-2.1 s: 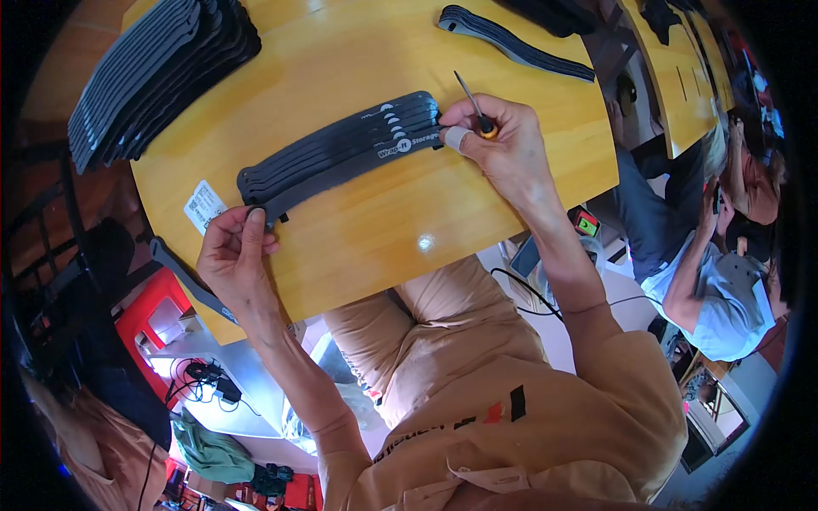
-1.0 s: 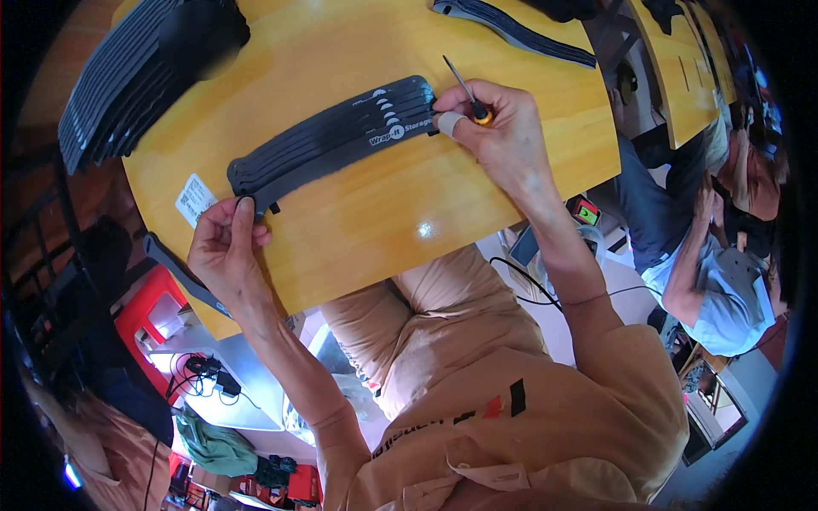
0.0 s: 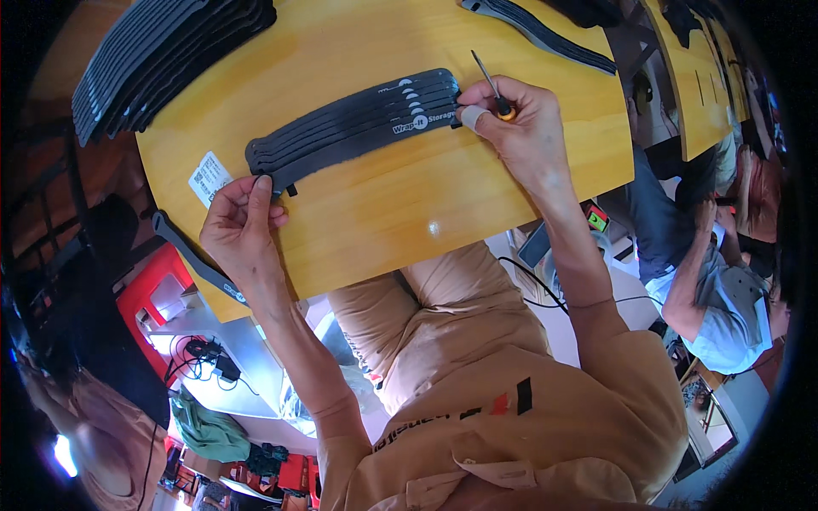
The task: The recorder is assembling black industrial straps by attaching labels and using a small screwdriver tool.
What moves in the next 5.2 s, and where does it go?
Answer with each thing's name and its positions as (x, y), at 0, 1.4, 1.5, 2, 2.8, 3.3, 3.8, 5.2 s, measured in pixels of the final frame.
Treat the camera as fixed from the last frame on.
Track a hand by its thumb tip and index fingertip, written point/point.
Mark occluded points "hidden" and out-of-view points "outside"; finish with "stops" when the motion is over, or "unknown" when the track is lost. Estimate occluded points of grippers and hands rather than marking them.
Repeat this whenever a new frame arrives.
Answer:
small screwdriver with black and orange handle: (498, 96) (473, 76) (467, 78) (517, 66) (519, 64) hidden hidden hidden
thin bundle of black straps: (194, 259) (194, 259) (194, 259) (194, 259) (197, 251) (270, 338) (304, 359) (274, 388)
left hand: (261, 179)/(258, 178) (261, 158)/(249, 167) (259, 159)/(250, 166) (441, 157)/(385, 94) (237, 277)/(212, 280) (294, 347)/(285, 324) (328, 372)/(329, 342) (341, 392)/(318, 363)
right hand: (467, 113)/(465, 104) (461, 91)/(459, 88) (463, 85)/(462, 83) (522, 83)/(529, 75) (521, 76)/(526, 68) (523, 121)/(499, 95) (397, 366)/(355, 375) (430, 353)/(372, 373)

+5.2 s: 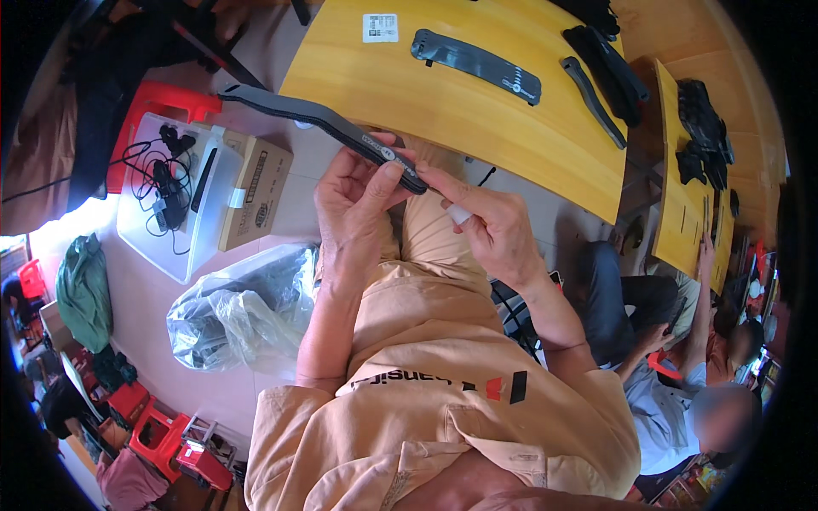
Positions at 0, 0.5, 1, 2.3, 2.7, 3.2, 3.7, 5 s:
small screwdriver with black and orange handle: hidden hidden hidden hidden (435, 212) (455, 230) (480, 253) (531, 248)
thin bundle of black straps: (335, 124) (340, 126) (348, 121) (354, 108) (359, 126) (414, 168) (442, 195) (344, 253)
left hand: (397, 162)/(390, 137) (398, 155)/(397, 141) (420, 176)/(422, 188) (411, 165)/(401, 198) (387, 188)/(374, 219) (416, 238)/(410, 265) (430, 245)/(411, 277) (268, 264)/(261, 281)
right hand: (462, 208)/(428, 172) (456, 204)/(429, 170) (451, 197)/(425, 167) (435, 211)/(408, 168) (427, 210)/(414, 198) (434, 258)/(436, 244) (455, 251)/(472, 270) (531, 203)/(524, 213)

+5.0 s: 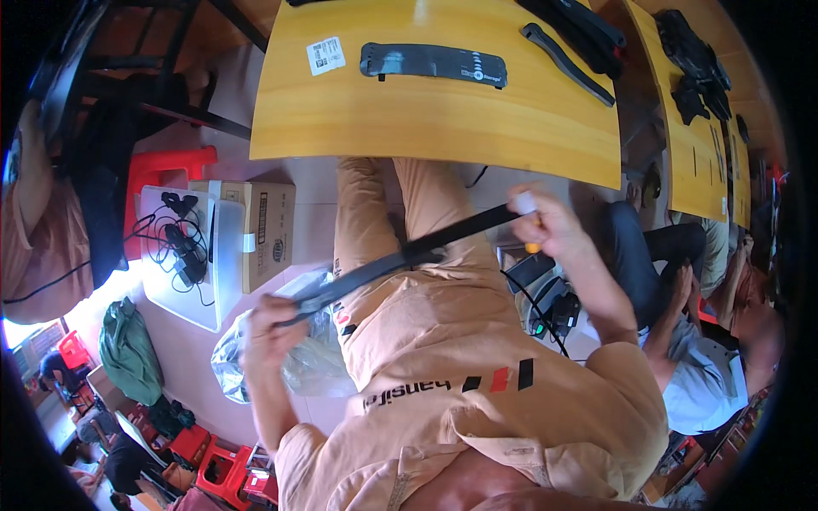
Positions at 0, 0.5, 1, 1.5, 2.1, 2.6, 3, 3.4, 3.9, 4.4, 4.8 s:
small screwdriver with black and orange handle: (530, 239) (519, 238) (507, 237) (492, 236) (529, 181) (545, 120) (532, 95) stops
thin bundle of black straps: (343, 285) (220, 154) (288, 101) (279, 95) stops
black strap with white logo: (460, 230) (481, 209) (459, 206) (442, 219) (437, 201) (430, 117) (430, 89) stops
left hand: (278, 307)/(275, 324) (214, 222)/(230, 241) (297, 138)/(321, 172) (420, 198)/(425, 186) (433, 201)/(431, 198) (371, 119)/(372, 111) (363, 86)/(362, 73) (368, 79)/(362, 69) stops
right hand: (521, 193)/(516, 204) (527, 240)/(534, 239) (537, 224)/(524, 208) (501, 217)/(487, 204) (496, 189)/(491, 183) (518, 122)/(514, 114) (508, 97)/(508, 90) stops

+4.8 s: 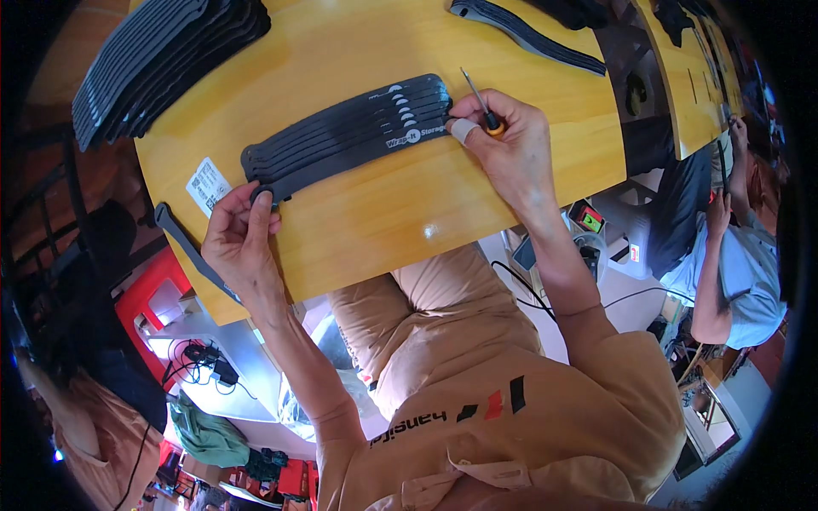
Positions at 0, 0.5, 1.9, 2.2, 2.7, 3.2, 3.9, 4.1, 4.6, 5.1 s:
small screwdriver with black and orange handle: (487, 111) (486, 111) (464, 85) (472, 82) (499, 70) (475, 180) (411, 377) hidden hidden hidden
thin bundle of black straps: (189, 252) (189, 252) (189, 252) (189, 252) (203, 240) (251, 340) (278, 356) (273, 367) (282, 353) (278, 353)
black strap with white logo: (351, 157) (351, 159) (350, 145) (347, 143) (344, 135) stops
left hand: (263, 196)/(253, 182) (264, 195)/(254, 182) (265, 173)/(249, 176) (265, 171)/(248, 179) (222, 253)/(203, 262) (259, 333)/(257, 324) (309, 362)/(315, 337) (303, 374)/(308, 349) (312, 365)/(318, 338) (331, 362)/(320, 338)
right hand: (460, 123)/(459, 115) (459, 122)/(458, 114) (453, 107)/(453, 103) (455, 96)/(453, 95) (469, 82)/(464, 78) (455, 154)/(442, 142) (379, 373)/(344, 356) (396, 371)/(337, 375) (414, 351)/(351, 368) (422, 351)/(352, 368)

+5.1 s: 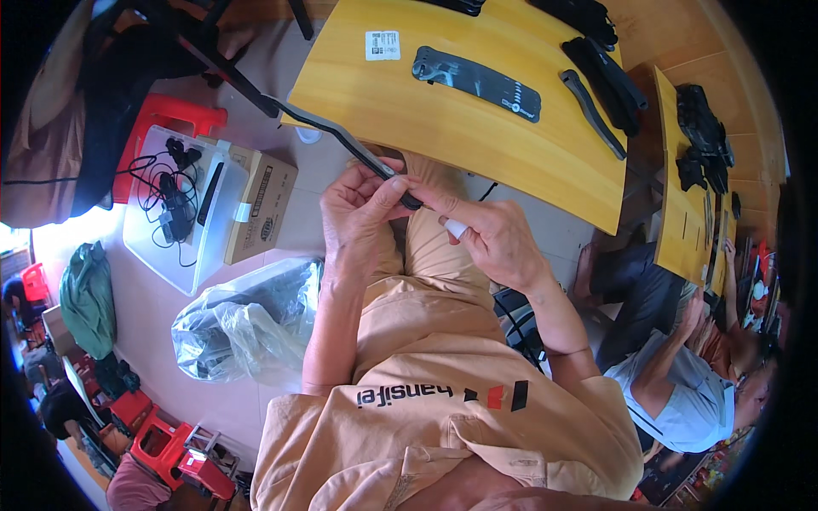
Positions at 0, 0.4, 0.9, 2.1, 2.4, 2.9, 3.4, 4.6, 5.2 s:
small screwdriver with black and orange handle: hidden hidden hidden (437, 212) (433, 210) (458, 218) (471, 223) hidden (593, 268)
thin bundle of black straps: (353, 146) (361, 139) (369, 153) (360, 135) (346, 130) (371, 150) (420, 206) (504, 258) (436, 261)
black strap with white logo: hidden hidden hidden hidden hidden hidden hidden (558, 269) (553, 235)
left hand: (396, 177)/(395, 161) (406, 171)/(409, 164) (420, 192)/(418, 209) (417, 193)/(413, 213) (414, 191)/(405, 213) (394, 197)/(388, 222) (415, 244)/(401, 257) (502, 282)/(526, 212) (448, 263)/(445, 270)
right hand: (461, 226)/(419, 183) (462, 221)/(426, 187) (458, 223)/(428, 189) (453, 229)/(422, 185) (443, 227)/(417, 187) (434, 227)/(423, 212) (448, 244)/(461, 261) (582, 266)/(580, 277) (641, 209)/(629, 232)

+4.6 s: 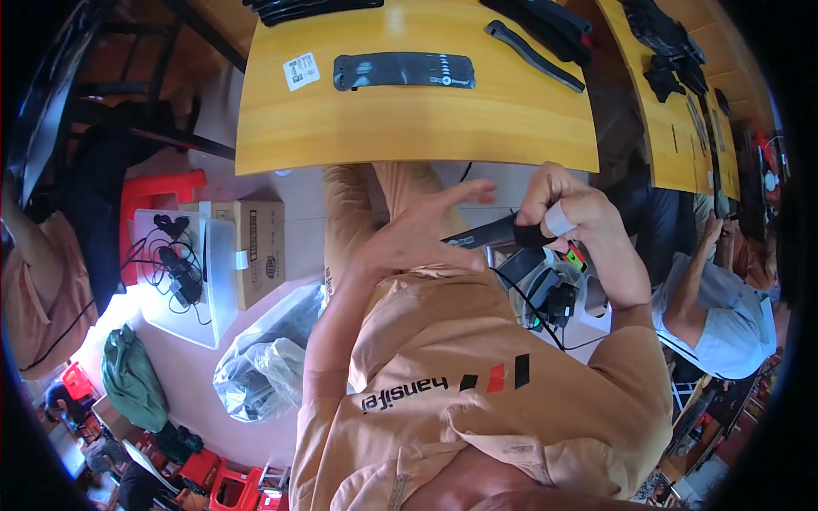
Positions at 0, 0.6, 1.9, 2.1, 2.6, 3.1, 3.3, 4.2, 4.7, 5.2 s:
small screwdriver with black and orange handle: hidden (563, 223) (542, 227) (502, 273) (508, 211) (528, 162) (527, 139) (499, 93) stops
thin bundle of black straps: (467, 239) (417, 256) (273, 119) (267, 123) stops
black strap with white logo: (525, 234) (508, 202) (484, 209) (447, 207) (392, 207) (409, 169) (407, 142) (405, 91) stops
left hand: (477, 261)/(483, 184) (424, 256)/(425, 263) (299, 137)/(304, 148) (443, 216)/(459, 243) (426, 189)/(447, 193) (360, 153)/(361, 146) (341, 136)/(347, 127) (330, 93)/(326, 88) stops
right hand: (549, 224)/(554, 234) (598, 142)/(592, 172) (531, 235)/(539, 224) (511, 250)/(509, 237) (483, 222)/(484, 216) (497, 172)/(495, 170) (497, 147)/(495, 147) (479, 96)/(477, 92) stops

